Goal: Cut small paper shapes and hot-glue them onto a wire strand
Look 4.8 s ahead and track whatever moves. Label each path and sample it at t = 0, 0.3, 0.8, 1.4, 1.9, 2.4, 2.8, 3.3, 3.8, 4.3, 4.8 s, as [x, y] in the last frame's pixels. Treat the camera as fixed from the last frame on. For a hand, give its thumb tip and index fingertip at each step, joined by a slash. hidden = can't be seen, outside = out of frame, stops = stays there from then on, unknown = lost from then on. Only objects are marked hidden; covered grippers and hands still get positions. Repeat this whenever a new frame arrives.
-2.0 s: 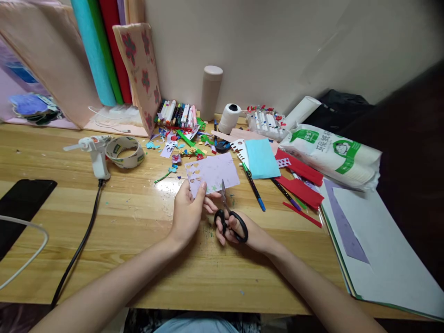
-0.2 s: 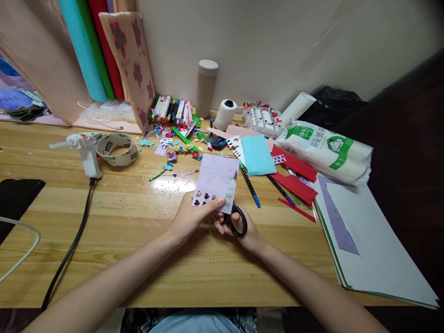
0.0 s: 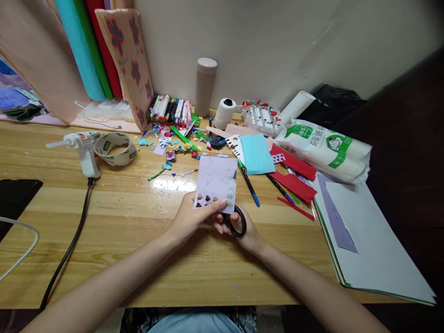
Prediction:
lilac paper sheet with cut-outs: [216, 182] [215, 180] [214, 164] [212, 170] [212, 168] [210, 166] [210, 169] [210, 179] [208, 186] [207, 187] [203, 196]
black-handled scissors: [234, 216] [233, 212] [227, 210] [221, 218] [221, 216] [228, 210] [223, 214] [222, 222] [215, 231] stops
left hand: [228, 202]/[224, 206] [224, 197]/[220, 201] [205, 175]/[204, 176] [197, 169]/[195, 174] [199, 171]/[196, 174] [206, 178]/[201, 175] [199, 170]/[192, 177] [197, 170]/[196, 173] [201, 176]/[197, 178] [200, 175]/[195, 179] [203, 181]/[197, 184]
right hand: [234, 214]/[218, 222] [231, 211]/[220, 219] [225, 217]/[223, 223] [214, 230]/[221, 233] [218, 227]/[221, 231] [230, 217]/[225, 227] [224, 225]/[225, 228] [219, 236]/[227, 239] [222, 245]/[220, 249] [216, 244]/[221, 248] [211, 247]/[224, 250]

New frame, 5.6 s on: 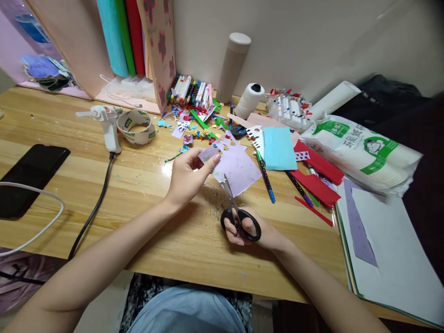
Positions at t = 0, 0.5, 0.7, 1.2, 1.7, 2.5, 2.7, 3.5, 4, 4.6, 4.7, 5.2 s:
lilac paper sheet with cut-outs: [234, 167] [230, 164] [229, 159] [232, 162] [229, 187] [211, 213] [211, 213] [219, 200] [222, 195] [221, 189] stops
black-handled scissors: [236, 214] [237, 211] [238, 208] [237, 210] [235, 220] [233, 230] [234, 230] [232, 225] [233, 223] stops
left hand: [221, 157]/[216, 162] [220, 162]/[213, 168] [220, 162]/[212, 170] [220, 157]/[214, 162] [233, 171]/[223, 177] [232, 202]/[217, 206] [232, 202]/[219, 206] [233, 178]/[217, 188] [231, 172]/[225, 182] [228, 167]/[218, 179] [228, 167]/[218, 179] [227, 166]/[223, 176]
right hand: [250, 222]/[234, 234] [252, 217]/[235, 230] [252, 215]/[235, 228] [242, 222]/[238, 228] [232, 238]/[243, 240] [237, 248]/[238, 241] [238, 245]/[239, 241] [245, 229]/[242, 245] [246, 226]/[242, 244] [241, 220]/[234, 250] [241, 222]/[234, 251] [237, 226]/[237, 247]

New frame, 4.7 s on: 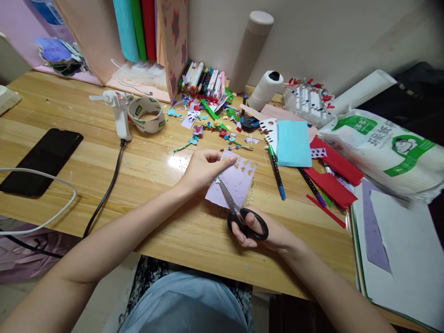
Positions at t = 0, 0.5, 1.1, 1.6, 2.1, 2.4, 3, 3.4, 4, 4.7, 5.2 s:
lilac paper sheet with cut-outs: [232, 180] [232, 180] [237, 150] [242, 154] [241, 155] [242, 156] [244, 170] [244, 170] [244, 170] [240, 155] [248, 163]
black-handled scissors: [239, 214] [239, 213] [246, 207] [249, 206] [248, 205] [247, 205] [246, 211] [246, 211] [244, 209] [244, 209] [278, 189]
left hand: [240, 158]/[229, 171] [239, 157]/[233, 168] [232, 146]/[219, 152] [237, 153]/[222, 159] [236, 153]/[222, 160] [236, 153]/[223, 159] [241, 158]/[231, 163] [241, 158]/[229, 164] [241, 159]/[229, 164] [233, 148]/[222, 153] [245, 170]/[233, 170]
right hand: [251, 215]/[241, 243] [247, 218]/[244, 239] [264, 208]/[238, 227] [265, 209]/[244, 227] [261, 208]/[243, 225] [256, 209]/[245, 224] [256, 222]/[247, 231] [259, 219]/[247, 233] [253, 217]/[245, 231] [257, 216]/[241, 230] [252, 188]/[250, 185]

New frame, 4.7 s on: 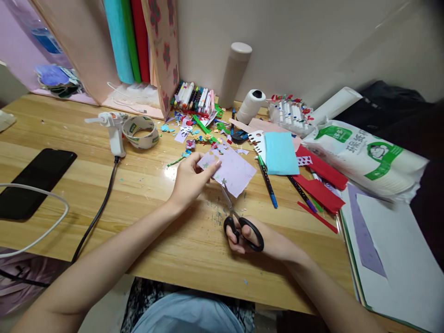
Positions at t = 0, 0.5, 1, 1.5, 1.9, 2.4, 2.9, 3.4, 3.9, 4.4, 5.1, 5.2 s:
lilac paper sheet with cut-outs: [230, 168] [238, 176] [235, 170] [215, 149] [227, 151] [240, 162] [238, 163] [235, 167] [233, 173] [240, 160] [243, 169] [242, 170]
black-handled scissors: [236, 222] [268, 200] [276, 194] [293, 179] [243, 210] [244, 209] [244, 208] [249, 208] [250, 213] [248, 205] [243, 213] [242, 213]
left hand: [222, 163]/[213, 167] [235, 182]/[225, 183] [226, 171]/[216, 175] [210, 156]/[208, 165] [221, 165]/[219, 168] [234, 177]/[229, 175] [233, 176]/[229, 173] [244, 186]/[241, 194] [247, 194]/[244, 208] [238, 177]/[234, 177] [228, 166]/[222, 170] [227, 166]/[222, 170]
right hand: [247, 229]/[235, 243] [243, 200]/[242, 197] [252, 192]/[252, 195] [273, 175]/[268, 181] [243, 207]/[224, 223] [240, 206]/[225, 226] [240, 209]/[232, 224] [248, 209]/[233, 220] [248, 212]/[236, 222] [246, 210]/[238, 220] [235, 223]/[240, 229] [234, 224]/[240, 230]

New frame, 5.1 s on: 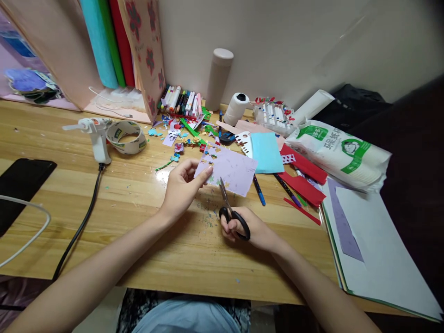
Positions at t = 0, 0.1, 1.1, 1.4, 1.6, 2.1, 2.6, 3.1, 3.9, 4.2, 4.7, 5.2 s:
lilac paper sheet with cut-outs: [228, 171] [228, 172] [222, 161] [222, 161] [225, 163] [225, 180] [218, 194] [217, 198] [226, 179] [222, 171] [230, 171] [230, 174]
black-handled scissors: [230, 214] [230, 214] [233, 208] [233, 207] [232, 209] [227, 217] [225, 226] [226, 229] [230, 221] [230, 220] [232, 215] [232, 216]
left hand: [214, 169]/[208, 173] [213, 169]/[208, 173] [221, 177]/[214, 170] [220, 175]/[215, 169] [218, 172]/[211, 176] [215, 170]/[211, 176] [216, 184]/[205, 192] [215, 187]/[209, 192] [216, 170]/[212, 175] [212, 166]/[207, 171] [219, 173]/[211, 178] [221, 174]/[215, 177]
right hand: [222, 224]/[229, 230] [222, 225]/[229, 231] [234, 215]/[229, 225] [230, 214]/[230, 224] [228, 217]/[231, 225] [222, 233]/[231, 237] [225, 243]/[233, 243] [225, 246]/[234, 247] [240, 229]/[234, 246] [242, 226]/[234, 245] [251, 220]/[233, 243] [254, 219]/[232, 243]

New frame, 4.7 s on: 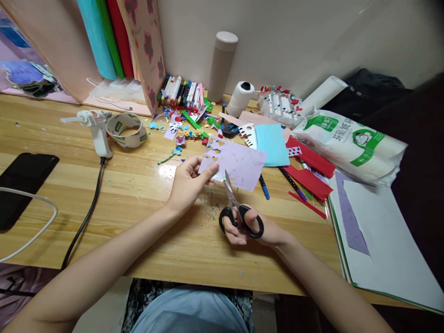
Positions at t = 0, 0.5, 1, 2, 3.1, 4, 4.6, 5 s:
lilac paper sheet with cut-outs: [233, 164] [233, 166] [232, 165] [231, 163] [229, 165] [231, 164] [234, 174] [233, 180]
right hand: [256, 213]/[236, 236] [259, 212]/[235, 236] [247, 214]/[230, 234] [242, 214]/[231, 230] [245, 209]/[228, 230] [242, 210]/[228, 228] [235, 218]/[232, 229] [234, 225]/[234, 231]

